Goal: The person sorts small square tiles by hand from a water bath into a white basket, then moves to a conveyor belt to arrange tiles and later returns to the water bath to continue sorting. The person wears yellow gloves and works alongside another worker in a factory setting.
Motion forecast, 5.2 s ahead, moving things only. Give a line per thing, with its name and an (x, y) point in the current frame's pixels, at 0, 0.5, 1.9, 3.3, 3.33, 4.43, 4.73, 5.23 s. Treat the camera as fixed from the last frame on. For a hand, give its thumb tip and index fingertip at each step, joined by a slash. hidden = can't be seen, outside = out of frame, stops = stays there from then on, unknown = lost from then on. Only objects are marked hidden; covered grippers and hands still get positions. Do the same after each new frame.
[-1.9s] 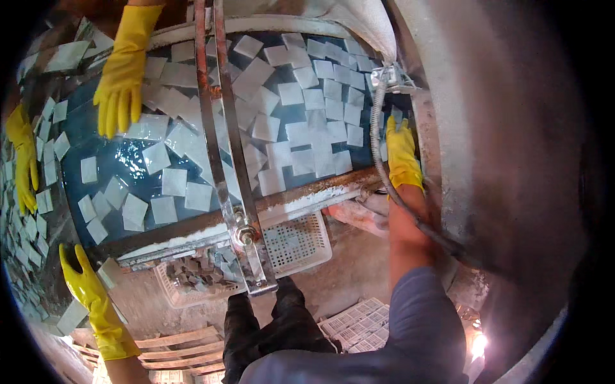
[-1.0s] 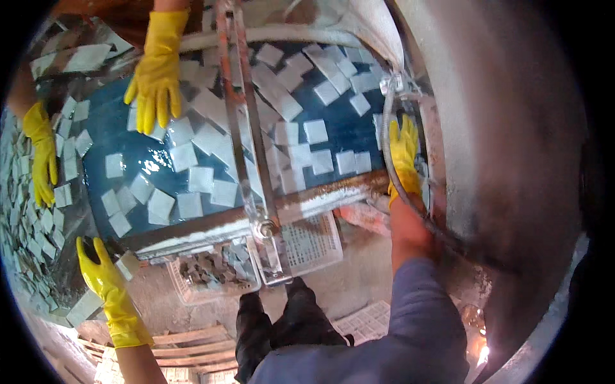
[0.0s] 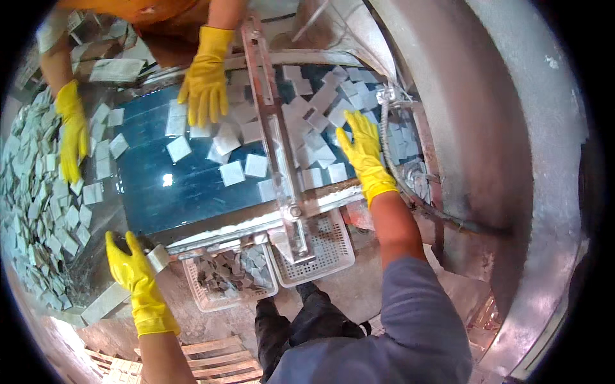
bunch of square grey tiles: hidden hidden (296, 98) (258, 96) (254, 95) (340, 98) (362, 106) (362, 106)
bunch of square grey tiles: hidden hidden hidden hidden hidden (211, 119) (225, 114) (306, 109)
right hand: (337, 133)/(345, 111) (344, 131)/(363, 112) (279, 120)/(280, 93) (227, 104)/(230, 84) (223, 102)/(227, 82) (306, 80)/(315, 64) (215, 125)/(202, 106) (332, 127)/(338, 111)

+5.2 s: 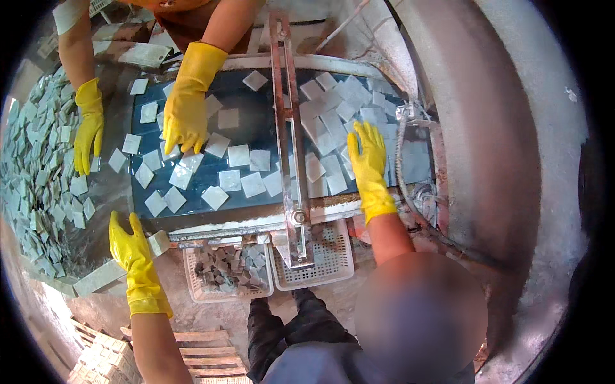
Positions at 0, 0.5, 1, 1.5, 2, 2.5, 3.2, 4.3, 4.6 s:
small square grey tile: hidden hidden hidden (304, 135) (330, 142) (336, 141) stops
left hand: (132, 215)/(113, 213) (131, 215)/(113, 213) (131, 214)/(113, 212) (129, 214)/(111, 212) (131, 214)/(113, 212) (130, 214)/(113, 213) (134, 209)/(115, 204) (270, 191)/(270, 160) (319, 174)/(321, 146)
right hand: (349, 138)/(357, 123) (347, 157)/(361, 142) (343, 157)/(357, 146) (302, 144)/(311, 135) (330, 164)/(330, 148) (329, 186)/(329, 172) (357, 176)/(376, 180) (359, 180)/(376, 182) (354, 180)/(371, 181)

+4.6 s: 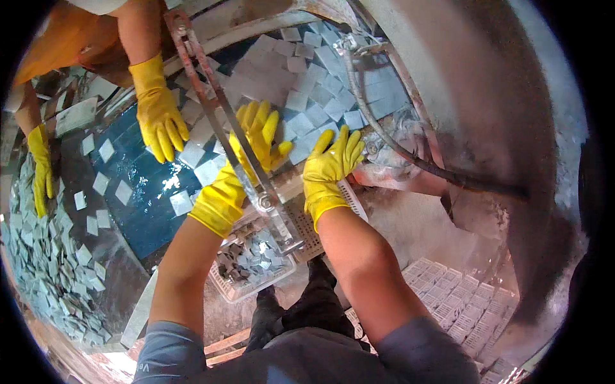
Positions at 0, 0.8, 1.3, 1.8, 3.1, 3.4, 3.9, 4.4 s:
left hand: (285, 142)/(276, 114) (265, 140)/(256, 132) (208, 209)/(183, 180) (231, 213)/(210, 184) (265, 100)/(251, 69) (228, 112)/(203, 88) (222, 69)/(238, 67) (217, 134)/(217, 117)

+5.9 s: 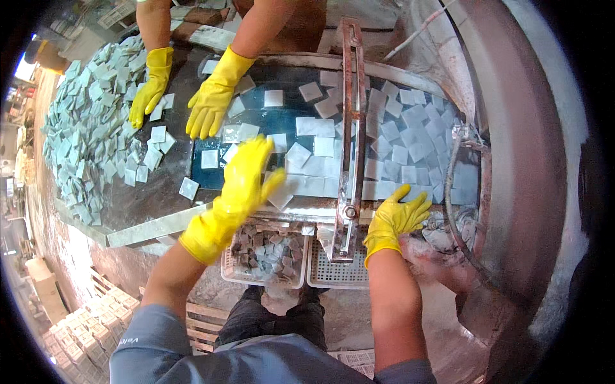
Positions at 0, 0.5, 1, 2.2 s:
left hand: (280, 173)/(272, 144) (258, 167)/(256, 142) (292, 133)/(271, 112) (255, 206)/(244, 175)

